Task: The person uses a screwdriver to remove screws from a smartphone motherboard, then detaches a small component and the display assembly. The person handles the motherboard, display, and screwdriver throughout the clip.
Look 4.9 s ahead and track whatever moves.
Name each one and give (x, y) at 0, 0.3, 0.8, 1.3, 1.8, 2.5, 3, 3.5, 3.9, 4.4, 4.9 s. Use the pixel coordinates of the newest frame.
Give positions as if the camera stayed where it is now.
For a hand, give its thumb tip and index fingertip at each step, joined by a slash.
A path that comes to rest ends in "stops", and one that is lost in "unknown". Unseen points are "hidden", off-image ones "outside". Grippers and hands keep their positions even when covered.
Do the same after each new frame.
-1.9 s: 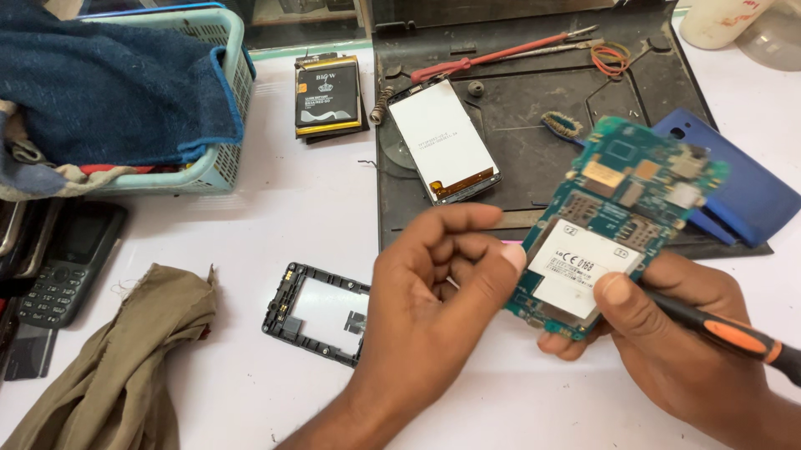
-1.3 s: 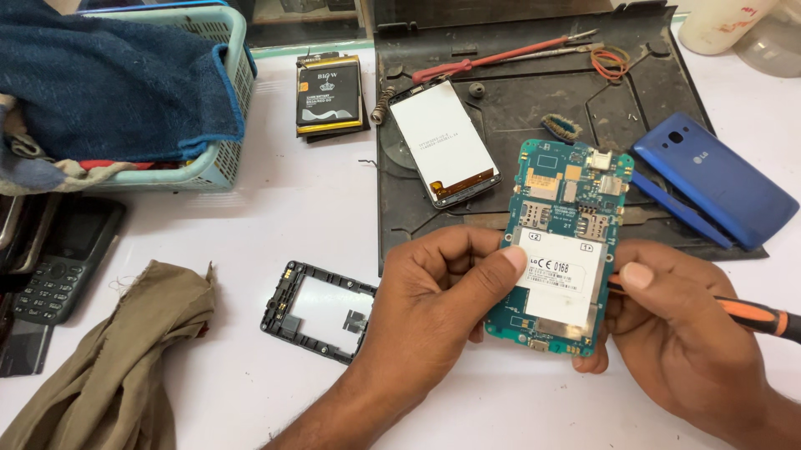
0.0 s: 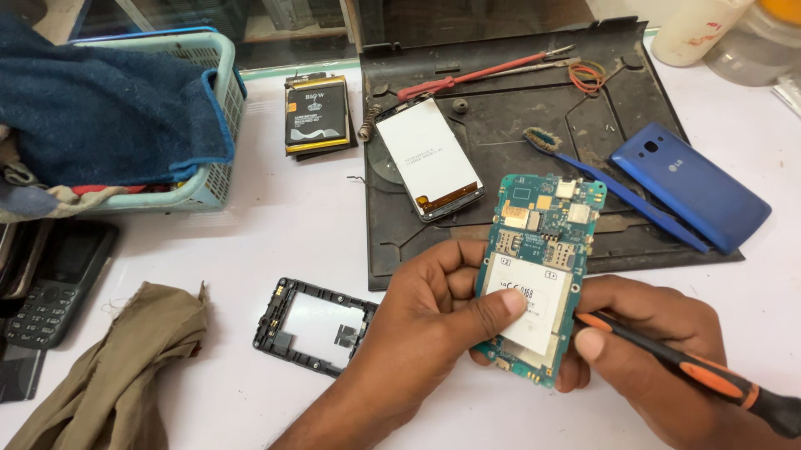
green phone motherboard: (534, 279) (537, 288) (544, 291) (545, 282) (543, 370) (512, 366) (521, 362) stops
orange and black screwdriver: (682, 363) (673, 373) (671, 377) (697, 352) (742, 198) (678, 268) (658, 296) (640, 304) (646, 298) (650, 292) (650, 290)
left hand: (516, 294)/(519, 264) (515, 296)/(525, 273) (514, 298)/(530, 275) (509, 293)/(524, 262) (499, 377)/(510, 345) (504, 428)/(504, 340) (523, 418)/(516, 326) stops
right hand: (583, 336)/(557, 312) (575, 343)/(550, 322) (573, 349)/(555, 332) (598, 318)/(576, 296) (734, 175)/(663, 176) (611, 286)/(606, 286) (601, 323)/(598, 314) (595, 321)/(594, 310) (594, 319)/(593, 307) (603, 308)/(604, 302) (598, 306)/(601, 303)

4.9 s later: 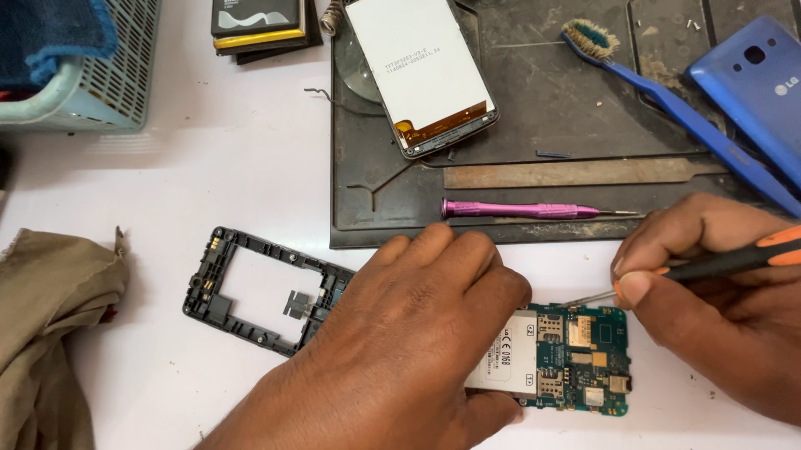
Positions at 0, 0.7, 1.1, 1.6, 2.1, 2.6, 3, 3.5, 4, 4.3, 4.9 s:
green phone motherboard: (518, 355) (519, 354) (520, 355) (521, 353) (511, 307) (536, 380) (550, 384) (507, 348) (519, 360) stops
orange and black screwdriver: (710, 266) (708, 263) (714, 262) (731, 248) outside outside outside outside (743, 356) (732, 370) (730, 369)
left hand: (511, 427)/(516, 315) (508, 427)/(514, 315) (510, 426)/(513, 314) (507, 425)/(509, 315) (495, 305)/(476, 245) (506, 403)/(485, 252) (483, 449)/(585, 385) (496, 429)/(517, 328) (522, 436)/(543, 348) stops
right hand: (631, 280)/(635, 276) (637, 286)/(634, 278) (642, 281)/(644, 278) (685, 244)/(678, 251) outside/(798, 172) outside/(777, 223) outside/(769, 188) (738, 292)/(735, 254) (665, 384)/(653, 362) (657, 396)/(646, 373) (660, 390)/(647, 373)

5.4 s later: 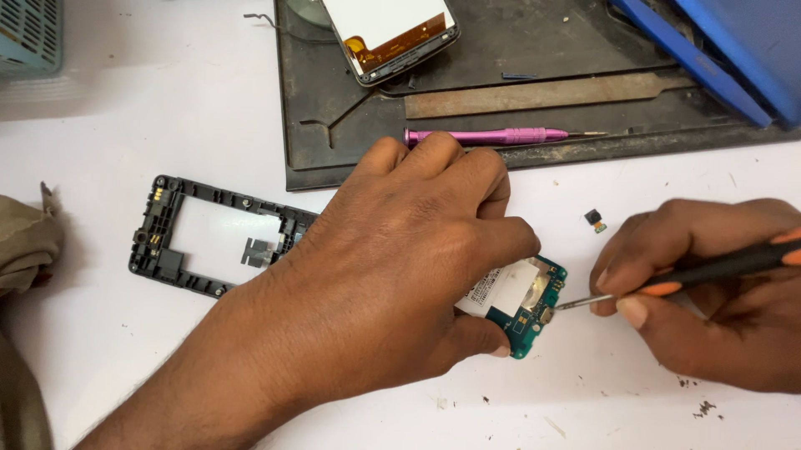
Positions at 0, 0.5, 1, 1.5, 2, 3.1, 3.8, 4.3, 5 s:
orange and black screwdriver: (701, 273) (703, 278) (704, 287) (703, 275) (701, 274) (714, 315) (714, 316) (714, 317) (714, 308)
right hand: (632, 307)/(623, 289) (631, 314)/(620, 291) (622, 328)/(613, 305) (619, 326)/(611, 303) (620, 326)/(610, 305) (616, 338)/(631, 320) (611, 336)/(634, 323) (612, 334)/(631, 321) (619, 327)/(633, 312)

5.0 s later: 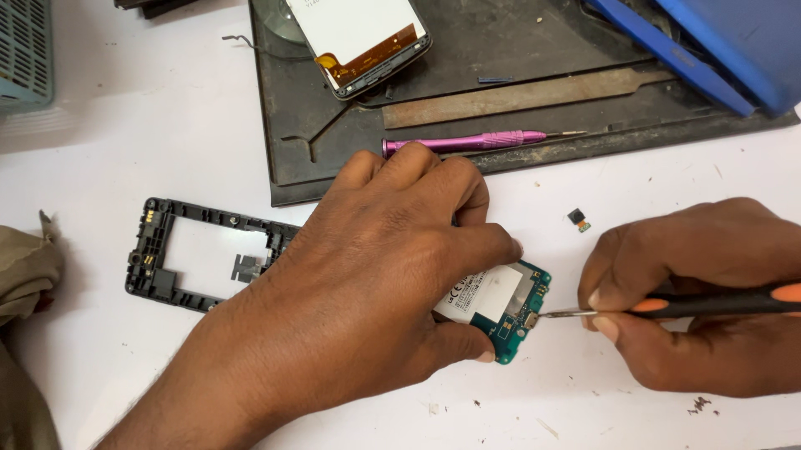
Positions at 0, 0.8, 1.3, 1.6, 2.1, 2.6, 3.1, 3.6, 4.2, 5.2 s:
green phone motherboard: (477, 288) (475, 290) (476, 290) (476, 290) (499, 303) (499, 356) (511, 353) (502, 351) (511, 354) (510, 271)
orange and black screwdriver: (701, 304) (696, 327) (706, 337) (708, 329) (775, 232) outside outside outside outside outside
left hand: (489, 369)/(509, 272) (487, 370)/(503, 280) (486, 370)/(503, 277) (485, 376)/(502, 276) (548, 407)/(541, 229) (541, 439)/(528, 295) (516, 413)/(555, 324) (520, 405)/(491, 287) (526, 402)/(534, 325) (580, 335)/(548, 180)
right hand: (608, 325)/(621, 310) (599, 342)/(604, 330) (610, 353)/(611, 338) (616, 340)/(614, 324) (667, 228)/(655, 203) (715, 271)/(660, 256) (709, 348)/(654, 319) (703, 369)/(646, 329) (696, 357)/(638, 326) (659, 262)/(645, 239)

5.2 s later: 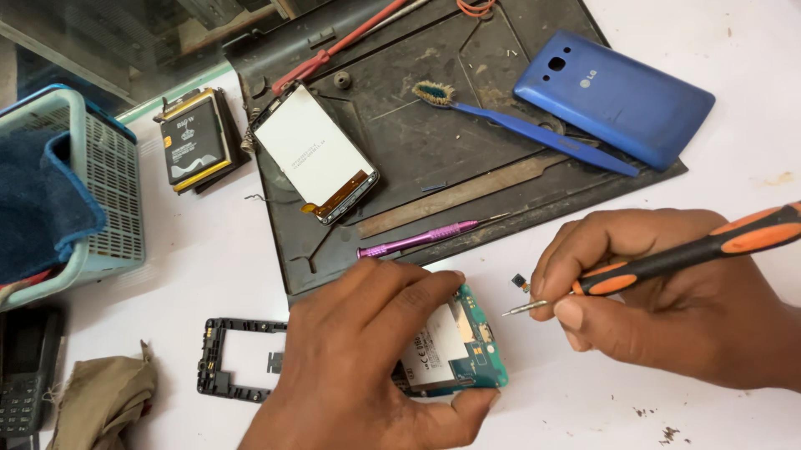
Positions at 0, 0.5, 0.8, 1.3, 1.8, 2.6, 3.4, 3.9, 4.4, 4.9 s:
green phone motherboard: (432, 347) (444, 350) (447, 351) (443, 352) (439, 346) (446, 351) stops
orange and black screwdriver: (663, 262) (665, 292) (661, 306) (653, 277) (647, 260) (652, 270) (656, 282) (657, 289) (656, 289) (650, 285)
left hand: (492, 388)/(448, 278) (509, 392)/(467, 283) (504, 394)/(463, 291) (508, 400)/(458, 290) (497, 389)/(462, 284) (513, 409)/(476, 284) (511, 405)/(477, 281) (511, 408)/(481, 288) (519, 409)/(484, 288) (514, 405)/(480, 282)
right hand: (568, 315)/(558, 297) (562, 345)/(555, 326) (560, 350)/(556, 334) (552, 326)/(547, 324) (549, 309)/(549, 307) (546, 335)/(537, 329) (547, 336)/(541, 324) (546, 341)/(542, 342) (545, 340)/(546, 340) (539, 337)/(541, 339)

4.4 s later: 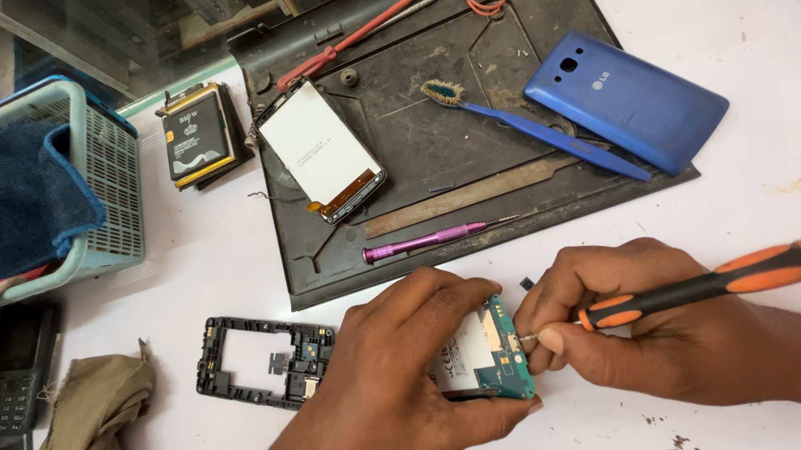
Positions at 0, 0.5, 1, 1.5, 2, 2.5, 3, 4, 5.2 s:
green phone motherboard: (462, 354) (457, 351) (455, 350) (452, 345) (445, 350) (415, 377) (418, 361) (353, 345) (361, 349)
orange and black screwdriver: (671, 295) (664, 291) (663, 284) (661, 290) (712, 223) (632, 341) (653, 277) (716, 277) outside
left hand: (530, 415)/(494, 291) (526, 412)/(490, 285) (527, 410)/(488, 286) (519, 400)/(484, 283) (521, 444)/(468, 272) outside/(398, 310) (468, 445)/(391, 295) (441, 394)/(322, 288) (438, 380)/(331, 289)
right hand: (555, 345)/(556, 345) (549, 342)/(550, 344) (550, 337)/(545, 339) (546, 338)/(543, 335) (606, 251)/(592, 249) (543, 320)/(531, 256) (579, 252)/(561, 209) (561, 244)/(549, 236) (506, 401)/(500, 363)

